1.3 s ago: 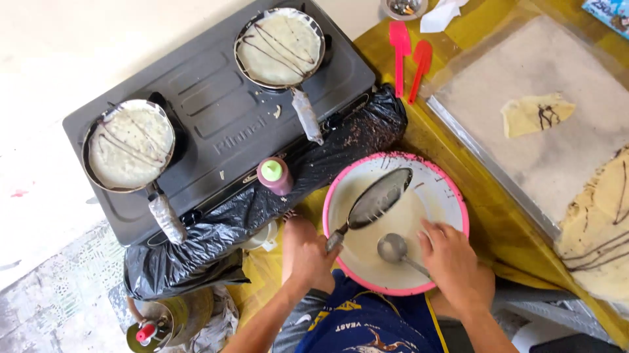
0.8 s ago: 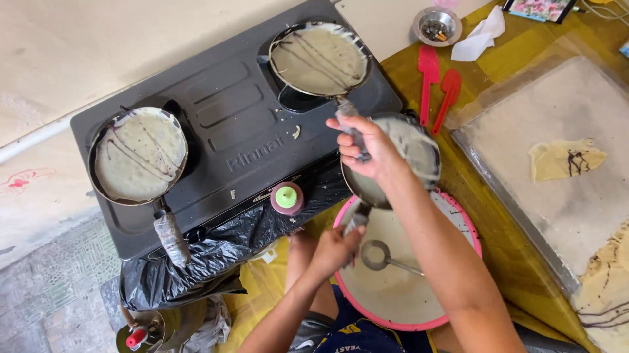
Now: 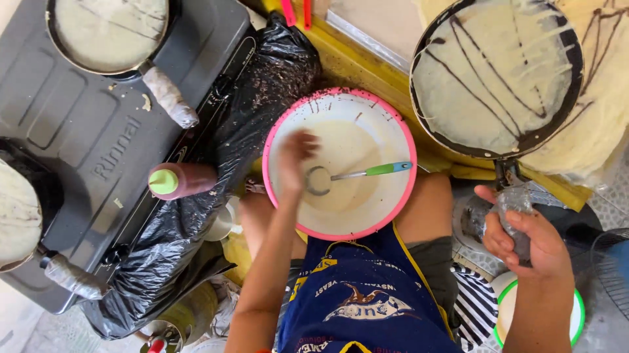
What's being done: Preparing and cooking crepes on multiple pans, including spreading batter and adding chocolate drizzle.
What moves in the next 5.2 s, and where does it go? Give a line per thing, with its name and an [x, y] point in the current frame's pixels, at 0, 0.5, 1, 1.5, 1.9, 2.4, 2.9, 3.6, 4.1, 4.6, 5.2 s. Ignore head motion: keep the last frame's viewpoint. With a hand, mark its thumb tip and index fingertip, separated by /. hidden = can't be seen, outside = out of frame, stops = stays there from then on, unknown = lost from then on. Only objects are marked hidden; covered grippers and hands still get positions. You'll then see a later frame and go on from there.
small frying pan with wrapped handle: [496, 76] [534, 134] outside [613, 54] outside [480, 86] [263, 149] [142, 218] [348, 190] [290, 185] [139, 228]
chocolate squeeze bottle with green cap: [184, 180] [184, 180] [184, 180] [184, 180] [184, 180] [184, 180] [184, 180] [258, 205] [394, 218] [383, 198] hidden
metal ladle with green handle: [354, 175] [351, 193] [345, 206] [348, 213] [348, 210] [353, 227] [344, 243] [325, 280] stops
crepe with chocolate stripes: [493, 74] [533, 132] [549, 114] [562, 100] [571, 91] stops
left hand: [274, 159]/[301, 129] [375, 215]/[382, 213] [364, 237]/[381, 226] [364, 243]/[377, 235] [362, 240]/[373, 233] [367, 251]/[371, 245] [340, 259]/[340, 236] [216, 298]/[216, 313] [335, 266]/[327, 279] [288, 275]/[280, 295] [219, 318]/[218, 301]
right hand: [508, 214]/[477, 192] [531, 248]/[509, 243] [605, 171]/outside [609, 158]/outside [603, 121]/outside [474, 201]/[470, 184] [348, 228]/[331, 245] [231, 225]/[247, 177] [375, 241]/[393, 200] [345, 206]/[370, 168] [247, 221]/[258, 191]

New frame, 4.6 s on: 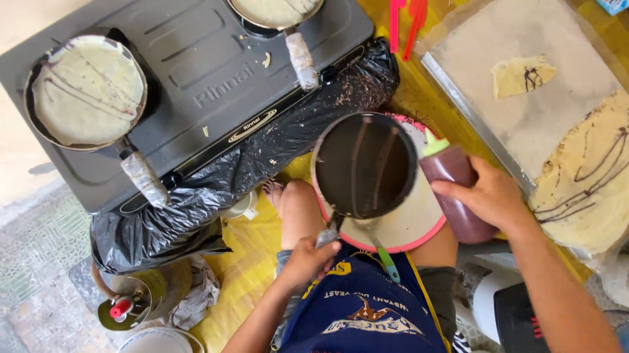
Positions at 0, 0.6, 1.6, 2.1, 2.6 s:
small frying pan with wrapped handle: [365, 165] [216, 155] [352, 158] [388, 169] [374, 153]
chocolate squeeze bottle with green cap: [458, 191] hidden [271, 135] stops
metal ladle with green handle: [380, 250] [380, 250] [418, 207] [446, 203] [469, 171]
left hand: [338, 242]/[323, 260] [261, 261]/[260, 248] [320, 227]/[299, 237] [356, 213]/[348, 230] [346, 207]/[347, 228]
right hand: [428, 185]/[448, 167] [303, 188]/[321, 166] [452, 228]/[448, 215] [487, 236]/[482, 220] [495, 211]/[494, 191]

